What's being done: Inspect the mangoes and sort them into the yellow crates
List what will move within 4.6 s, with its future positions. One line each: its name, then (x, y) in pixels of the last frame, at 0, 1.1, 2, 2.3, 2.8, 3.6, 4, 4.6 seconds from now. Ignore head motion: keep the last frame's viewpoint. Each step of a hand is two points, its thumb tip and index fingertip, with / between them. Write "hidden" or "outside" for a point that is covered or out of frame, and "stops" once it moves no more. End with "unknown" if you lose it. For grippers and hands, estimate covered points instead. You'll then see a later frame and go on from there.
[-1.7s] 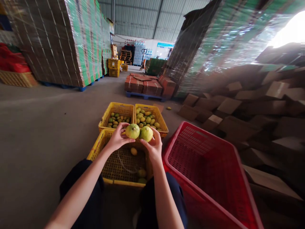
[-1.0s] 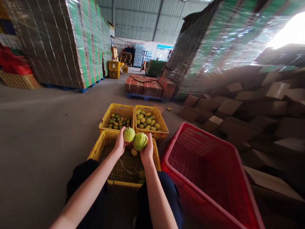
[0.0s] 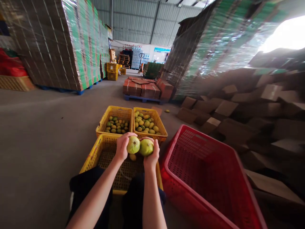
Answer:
small yellow-green mango: (133, 145) (122, 142) (121, 136) (121, 135) (119, 141) (122, 147) (120, 144) (119, 138)
large green mango: (146, 148) (137, 148) (137, 145) (139, 145) (139, 147) (139, 149) (135, 146) (137, 145)
left hand: (128, 136)/(137, 138) (118, 133)/(120, 133) (116, 134)/(124, 132) (114, 131)/(123, 131) (113, 129)/(121, 133) (120, 134)/(127, 141) (116, 134)/(121, 133) (114, 130)/(120, 131)
right hand: (156, 140)/(144, 140) (144, 138)/(137, 141) (141, 140)/(135, 142) (142, 141)/(136, 143) (148, 138)/(137, 140) (144, 139)/(135, 142) (140, 137)/(132, 139) (141, 140)/(138, 140)

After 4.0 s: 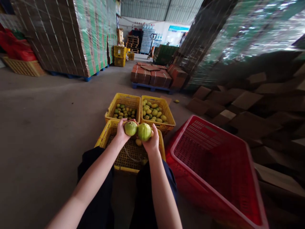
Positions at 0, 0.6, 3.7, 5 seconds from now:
large green mango: (144, 132) (146, 131) (155, 112) (155, 112)
round green mango: (144, 162) (144, 162) (144, 162) (142, 153)
left hand: (127, 119)/(132, 118) (125, 115)/(131, 116) (104, 163)/(106, 160) (100, 161)/(101, 156)
right hand: (151, 123)/(143, 124) (151, 126)/(148, 126) (156, 133)/(152, 131) (137, 154)/(137, 155)

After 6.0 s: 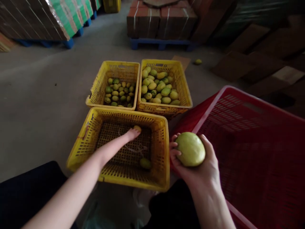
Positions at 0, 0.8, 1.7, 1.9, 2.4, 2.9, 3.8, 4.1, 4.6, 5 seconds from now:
small yellow mango: (137, 129) hidden (61, 200) (56, 213) (34, 220) (81, 167) (111, 153) (110, 147) (109, 158) (98, 173)
round green mango: (190, 149) (181, 150) hidden hidden hidden outside (125, 181) (122, 188) (106, 175) (93, 163)
right hand: (195, 134)/(183, 133) (184, 130)/(176, 133) outside/(97, 216) outside/(85, 227) outside (97, 216)/(127, 190) (143, 150)/(133, 150) (136, 156)/(129, 154) (113, 165)/(117, 142) (83, 189)/(90, 171)

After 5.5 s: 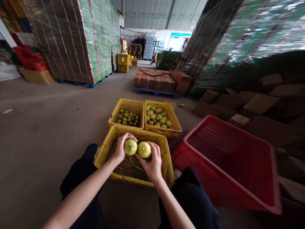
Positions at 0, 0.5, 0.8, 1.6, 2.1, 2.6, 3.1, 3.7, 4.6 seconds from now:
small yellow mango: (144, 150) (142, 149) (141, 146) (141, 145) (140, 147) (143, 148) (146, 150) (150, 159) (147, 149)
round green mango: (131, 147) (128, 147) (128, 142) (127, 144) (126, 142) (127, 143) (128, 144) (130, 155) (132, 147)
left hand: (128, 133)/(133, 142) (125, 134)/(127, 138) (125, 134)/(127, 135) (126, 136)/(129, 131) (124, 135)/(128, 132) (125, 133)/(129, 134) (127, 135)/(132, 135) (131, 138)/(133, 146) (128, 141)/(133, 138)
right hand: (138, 152)/(147, 142) (136, 154)/(146, 145) (140, 149)/(142, 143) (145, 149)/(142, 143) (144, 148)/(143, 145) (138, 153)/(146, 142) (148, 146)/(144, 142) (153, 144)/(148, 149) (153, 142)/(149, 142)

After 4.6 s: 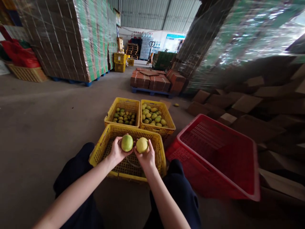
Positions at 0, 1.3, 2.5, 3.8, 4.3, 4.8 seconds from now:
small yellow mango: (142, 145) (123, 114) hidden hidden hidden hidden
round green mango: (127, 143) (116, 143) (129, 167) hidden hidden hidden
oblong yellow-green mango: (146, 175) (146, 175) (146, 175) (146, 175) (146, 178) (143, 163)
left hand: (123, 137)/(128, 134) (114, 137)/(118, 138) (135, 161)/(132, 166) (124, 169)/(124, 172) (125, 168)/(127, 170) (131, 162)/(131, 161)
right hand: (147, 139)/(144, 139) (145, 141)/(144, 138) (164, 157)/(164, 156) (140, 165)/(141, 164) (140, 168)/(142, 166) unknown

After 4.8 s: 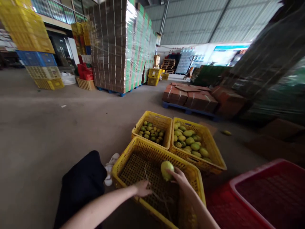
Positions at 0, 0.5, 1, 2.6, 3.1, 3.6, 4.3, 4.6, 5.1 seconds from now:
oblong yellow-green mango: (169, 200) (169, 168) (166, 174) (155, 156) (163, 156) (157, 152) (180, 164) (182, 163) (179, 161)
left hand: (153, 192)/(153, 190) (160, 153)/(166, 166) (164, 158)/(161, 167) (150, 149)/(152, 155) (160, 150)/(161, 154) (151, 137)/(162, 148) (180, 169)/(173, 152) (177, 164)/(177, 150) (170, 152)/(169, 151)

